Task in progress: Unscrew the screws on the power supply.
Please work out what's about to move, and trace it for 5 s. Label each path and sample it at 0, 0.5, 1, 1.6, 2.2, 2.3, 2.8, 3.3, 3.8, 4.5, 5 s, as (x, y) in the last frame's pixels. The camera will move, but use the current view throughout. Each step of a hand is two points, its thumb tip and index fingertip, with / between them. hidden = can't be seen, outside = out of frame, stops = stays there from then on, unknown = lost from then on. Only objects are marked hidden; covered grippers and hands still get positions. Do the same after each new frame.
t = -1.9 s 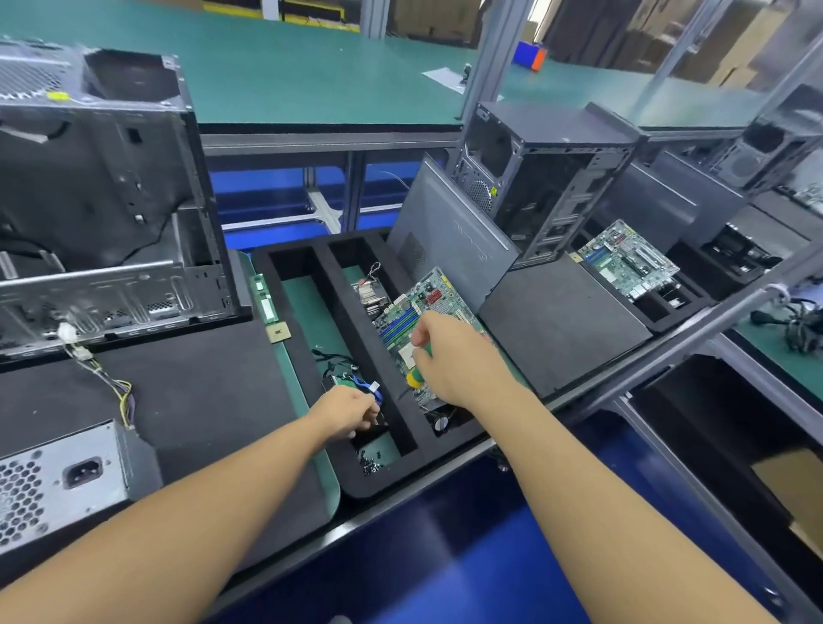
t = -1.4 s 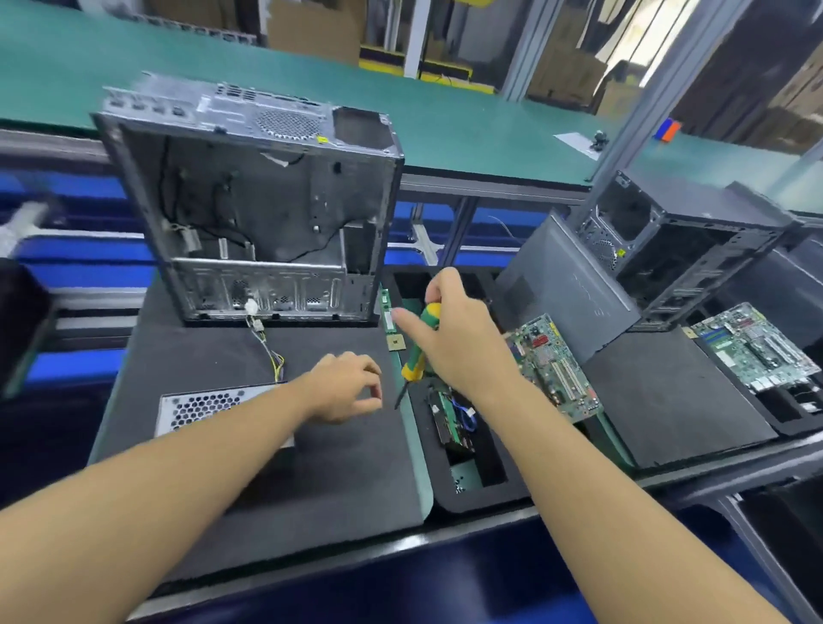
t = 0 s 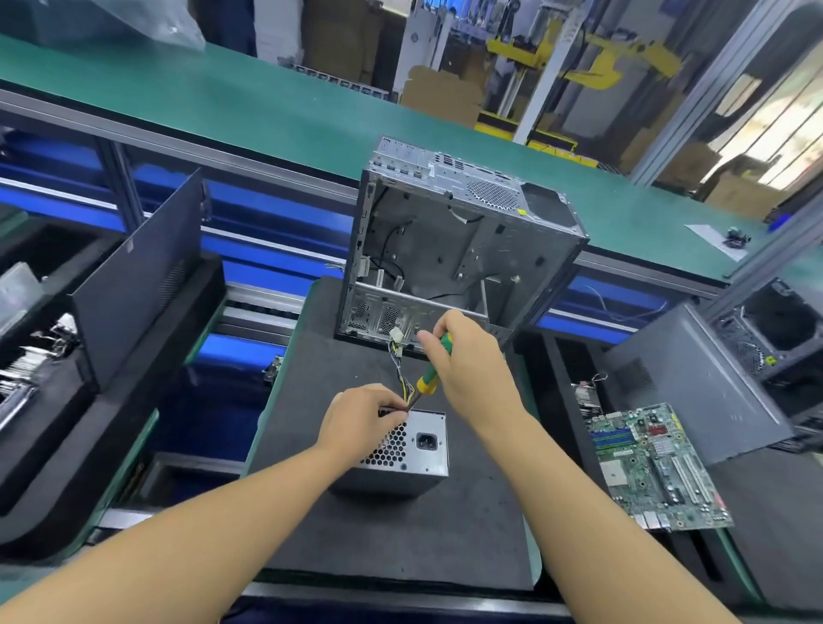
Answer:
left hand: (406, 413)/(408, 409) (403, 418)/(403, 400) (404, 416)/(386, 416) stops
right hand: (423, 331)/(439, 346) (414, 329)/(448, 339) (434, 363)/(418, 350) (429, 357)/(418, 343) (426, 336)/(420, 335) (427, 342)/(419, 338) (407, 335)/(431, 344) (422, 357)/(420, 347) (426, 355)/(416, 343) (413, 344)/(427, 341) (420, 343)/(429, 342)

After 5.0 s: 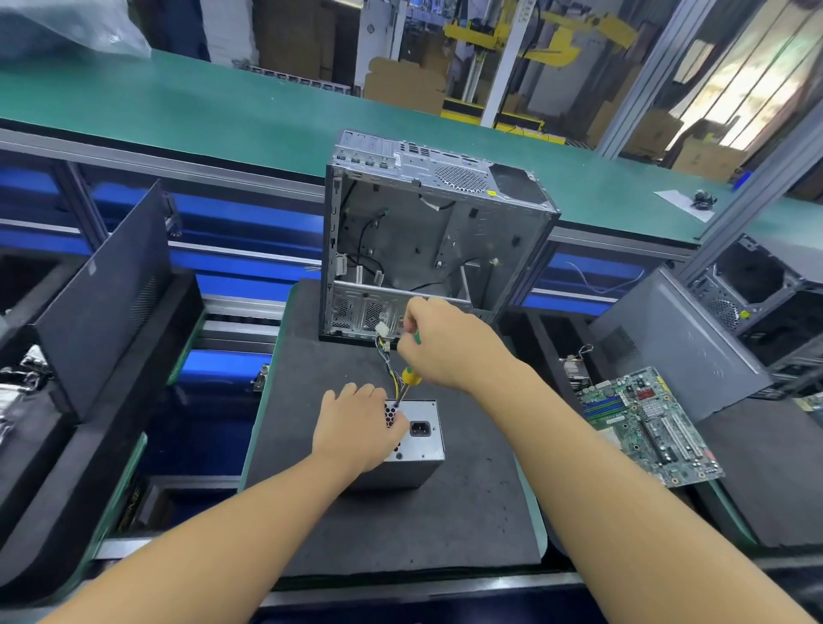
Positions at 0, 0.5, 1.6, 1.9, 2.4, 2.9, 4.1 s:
right hand: (402, 334)/(411, 332) (403, 344)/(407, 333) (411, 345)/(404, 322) (431, 346)/(403, 335) (400, 326)/(403, 324) (392, 331)/(403, 339) (401, 330)/(419, 344)

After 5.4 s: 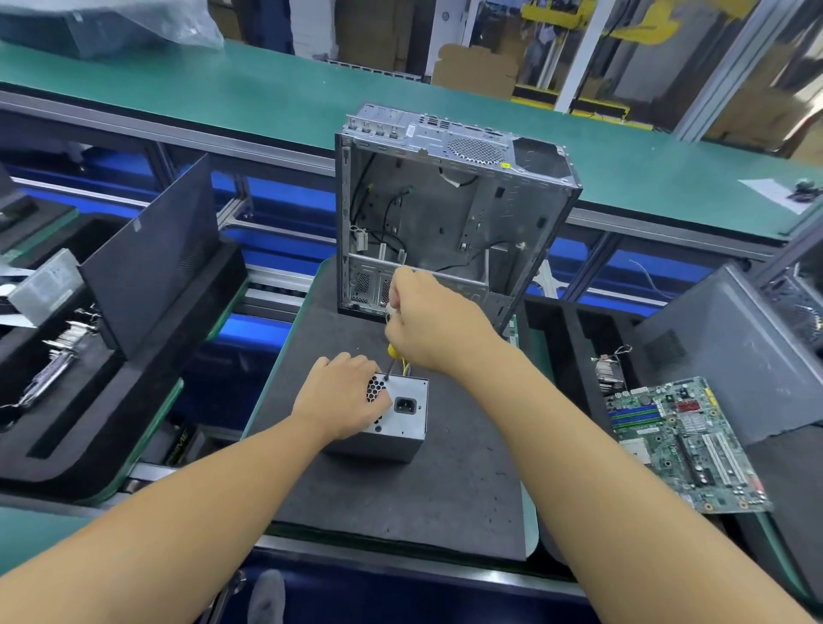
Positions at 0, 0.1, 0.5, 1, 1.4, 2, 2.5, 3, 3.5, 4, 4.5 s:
green and yellow screwdriver: (393, 350) (393, 351) (391, 352) (391, 346) (389, 343) (393, 337) (465, 326) (601, 402) (692, 468) (702, 470) (644, 408)
left hand: (382, 388)/(375, 376) (382, 388)/(377, 375) (383, 388)/(373, 378) (385, 385)/(376, 373) (387, 387)/(386, 368) (385, 373)/(386, 374) (422, 349)/(416, 350) (535, 414)/(534, 419) (583, 499)/(583, 507) (615, 495)/(587, 503) (575, 418)/(577, 432)
right hand: (399, 315)/(399, 303) (399, 328)/(399, 310) (396, 316)/(395, 303) (391, 297)/(392, 298) (371, 295)/(394, 303) (385, 298)/(394, 298) (462, 286)/(472, 288) (608, 364)/(615, 368) (703, 434)/(705, 439) (713, 435)/(718, 440) (637, 356)/(655, 353)

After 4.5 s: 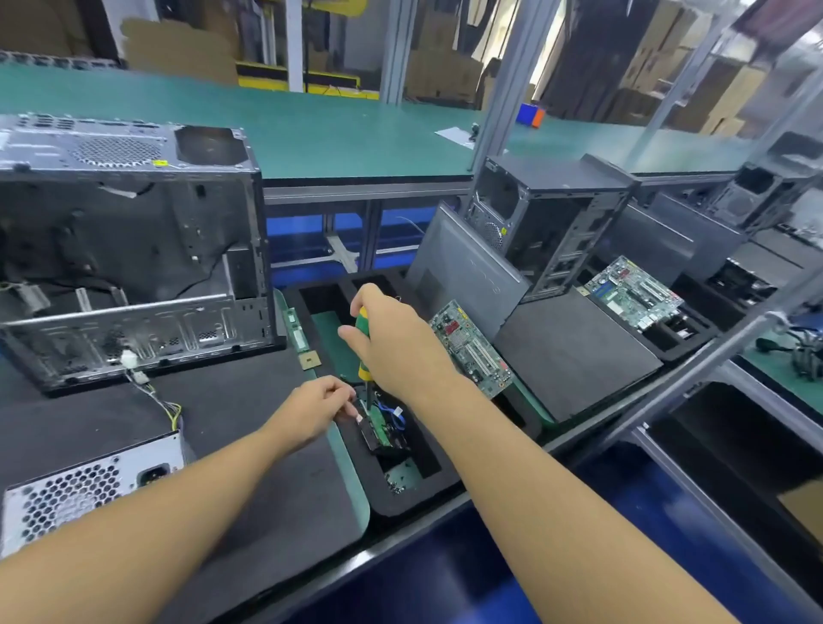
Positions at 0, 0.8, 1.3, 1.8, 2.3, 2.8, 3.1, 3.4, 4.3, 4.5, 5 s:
green and yellow screwdriver: (365, 365) (54, 423) (35, 434) (44, 443) (53, 445) (62, 462) (60, 464) (61, 466) (49, 465) (42, 467) (48, 464)
gray metal power supply: (96, 495) (116, 512) (100, 481) (94, 496) (98, 497) (109, 489) stops
left hand: (347, 389)/(354, 401) (94, 569)/(115, 433) (98, 516)/(68, 428) (109, 499)/(129, 459) (114, 485)/(115, 477) (78, 458)/(87, 446) (79, 454)/(71, 449) (80, 459)/(66, 464) (75, 461)/(58, 471) stops
right hand: (341, 323)/(357, 313) outside/(12, 368) outside outside/(12, 401) outside/(44, 386) outside/(77, 400) (44, 432)/(48, 428) (4, 429)/(51, 419) outside/(19, 400) (17, 434)/(0, 416) (16, 416)/(8, 413)

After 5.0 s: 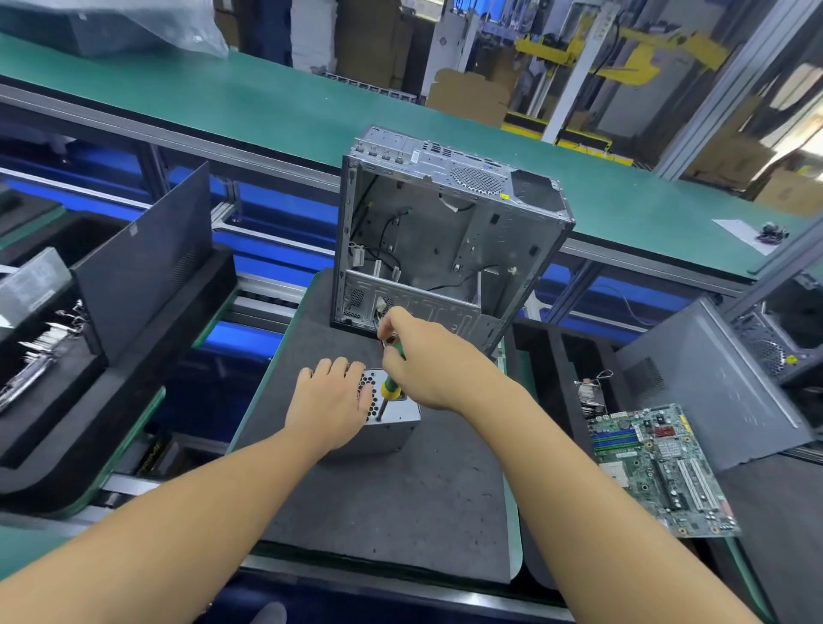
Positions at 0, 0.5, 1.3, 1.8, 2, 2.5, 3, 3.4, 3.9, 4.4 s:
right hand: (392, 345)/(384, 340) (389, 333)/(388, 339) (387, 358)/(375, 343) (389, 351)/(376, 338) (377, 339)/(387, 341) (388, 345)/(385, 345) (386, 355)/(382, 340) (391, 333)/(386, 332) (386, 329)/(399, 310) (382, 333)/(400, 322)

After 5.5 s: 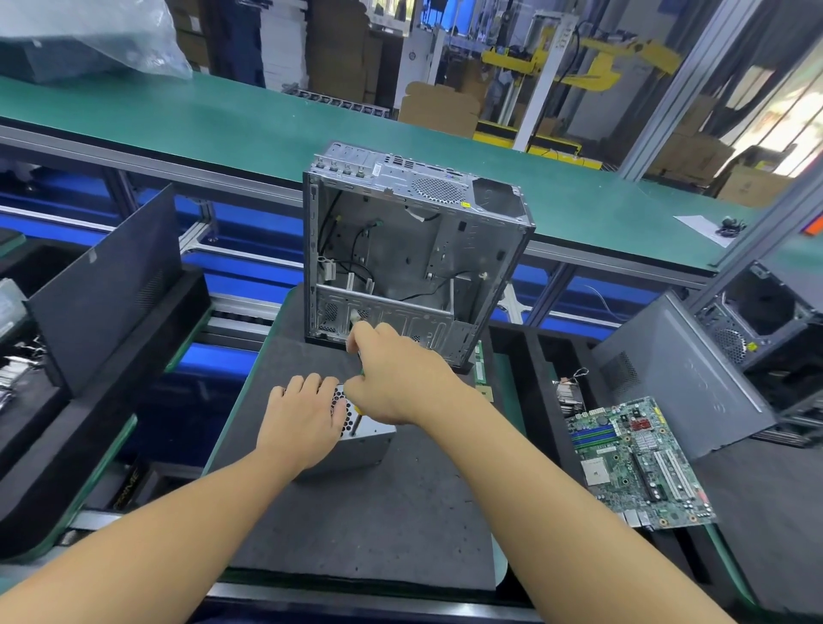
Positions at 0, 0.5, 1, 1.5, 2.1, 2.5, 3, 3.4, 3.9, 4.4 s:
green and yellow screwdriver: (359, 414) (358, 418) (357, 406) (353, 412) (350, 414) (351, 407) (368, 398) (433, 393) (521, 423) (604, 483)
left hand: (335, 402)/(323, 404) (335, 403)/(339, 396) (328, 430)/(356, 428) (334, 434)/(353, 427) (345, 433)/(351, 434) (344, 434)/(353, 434) (357, 430)/(355, 433) (388, 401)/(378, 409) (483, 420)/(458, 443) (539, 515)/(550, 515)
right hand: (355, 374)/(357, 355) (347, 374)/(350, 350) (351, 374)/(348, 350) (342, 372)/(342, 351) (340, 374)/(332, 354) (340, 360)/(338, 354) (367, 366)/(362, 361) (437, 356)/(436, 357) (524, 386)/(532, 390) (621, 453)/(625, 457)

